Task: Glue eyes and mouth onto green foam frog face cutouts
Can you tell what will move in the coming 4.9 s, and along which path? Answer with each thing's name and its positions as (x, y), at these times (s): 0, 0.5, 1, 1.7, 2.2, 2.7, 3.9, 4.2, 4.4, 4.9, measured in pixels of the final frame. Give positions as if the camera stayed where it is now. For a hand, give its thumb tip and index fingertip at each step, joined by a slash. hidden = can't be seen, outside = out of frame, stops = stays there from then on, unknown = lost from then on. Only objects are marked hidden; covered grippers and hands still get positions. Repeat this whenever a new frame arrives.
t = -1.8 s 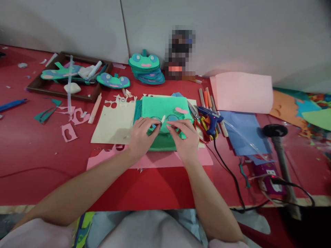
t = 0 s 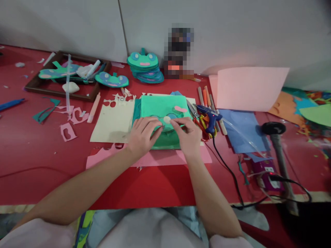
small white foam eye circle: (167, 120) (176, 116) (180, 114) (183, 113) (175, 117) (169, 125) stops
left hand: (161, 128)/(162, 125) (175, 145)/(174, 130) (173, 144)/(171, 133) (162, 143)/(165, 138) (168, 146)/(169, 133) (168, 148)/(168, 134) (167, 149)/(168, 134) (167, 148)/(169, 131) (168, 148)/(169, 130) (170, 148)/(168, 129)
right hand: (174, 121)/(171, 121) (181, 115)/(179, 116) (184, 115)/(184, 114) (186, 115)/(184, 116) (180, 118)/(178, 118) (172, 123)/(173, 126) (171, 123)/(172, 126) (172, 124)/(172, 126) (171, 124)/(172, 127) (172, 121)/(177, 126)

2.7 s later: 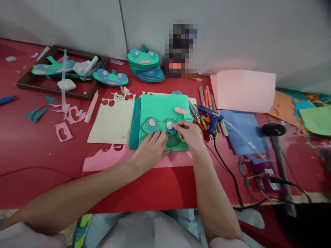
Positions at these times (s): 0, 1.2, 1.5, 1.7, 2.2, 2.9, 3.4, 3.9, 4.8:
left hand: (169, 149)/(169, 135) (168, 151)/(168, 135) (168, 150)/(170, 131) (169, 149)/(170, 131) stops

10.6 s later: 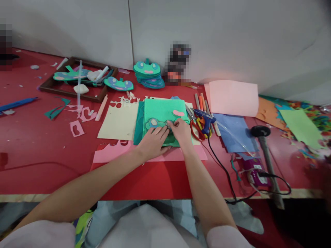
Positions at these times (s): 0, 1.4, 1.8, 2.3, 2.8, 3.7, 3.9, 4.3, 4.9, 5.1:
left hand: (170, 146)/(170, 130) (169, 146)/(169, 130) (170, 146)/(170, 130) (170, 146)/(171, 132) (143, 118)/(146, 115) (151, 124)/(150, 121) (150, 122)/(150, 122) (147, 118)/(147, 117) (150, 121)/(151, 120) (153, 123)/(153, 123)
right hand: (168, 122)/(172, 126) (168, 122)/(172, 126) (169, 121)/(172, 125) (169, 121)/(173, 124) (173, 119)/(173, 125) (161, 124)/(159, 124) (161, 123)/(159, 123) (161, 120)/(160, 121) (160, 120)/(158, 125) (160, 120)/(159, 125)

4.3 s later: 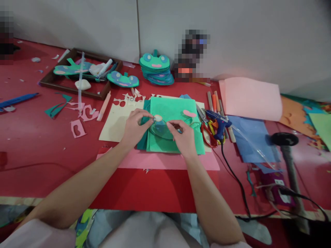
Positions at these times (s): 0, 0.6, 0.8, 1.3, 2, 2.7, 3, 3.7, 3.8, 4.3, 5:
green foam frog face cutout: (166, 131) (166, 131) (166, 131) (166, 131) (169, 130) (169, 130) (169, 130) (170, 130) (170, 130) (169, 130) (167, 124)
small white foam eye circle: (158, 118) (159, 122) (163, 124) (164, 123) (162, 126) (162, 126) (162, 126) (162, 126) (161, 126) (162, 126) (157, 120)
left hand: (153, 119)/(153, 118) (156, 123)/(157, 123) (159, 125)/(159, 126) (158, 124)/(159, 123) (159, 125)/(159, 127) (159, 125)/(157, 127) (159, 125)/(157, 128) (159, 125)/(157, 127) (158, 124)/(157, 124) (161, 127)/(157, 120) (158, 121)/(155, 117)
right hand: (169, 123)/(167, 123) (168, 123)/(165, 127) (168, 123)/(165, 128) (168, 123)/(167, 126) (187, 117)/(183, 122) (185, 117)/(182, 123) (184, 117)/(181, 123) (185, 117)/(182, 122) (188, 117)/(185, 121) (186, 121)/(183, 123) (179, 119)/(183, 130)

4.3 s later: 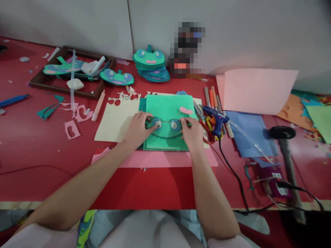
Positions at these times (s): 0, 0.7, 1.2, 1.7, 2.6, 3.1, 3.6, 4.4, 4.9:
green foam frog face cutout: (166, 128) (163, 122) (159, 127) stops
small white foam eye circle: (174, 125) (172, 119) (168, 123) (167, 125) (167, 126) (167, 126) (166, 125) stops
small white foam eye circle: (158, 124) (153, 118) (151, 122) stops
left hand: (157, 125)/(153, 118) (153, 119)/(151, 115) (155, 121)/(151, 122) (154, 120)/(148, 126) (154, 124)/(149, 127) (154, 123)/(151, 123) (152, 119)/(150, 127) (150, 117)/(149, 126) (154, 122)/(148, 125)
right hand: (182, 118)/(179, 121) (175, 117)/(180, 128) (166, 121)/(172, 128) (166, 121)/(173, 129) (167, 120)/(170, 128) (167, 120)/(170, 128) (168, 119)/(172, 129) (164, 122)/(171, 129) (165, 121)/(172, 128)

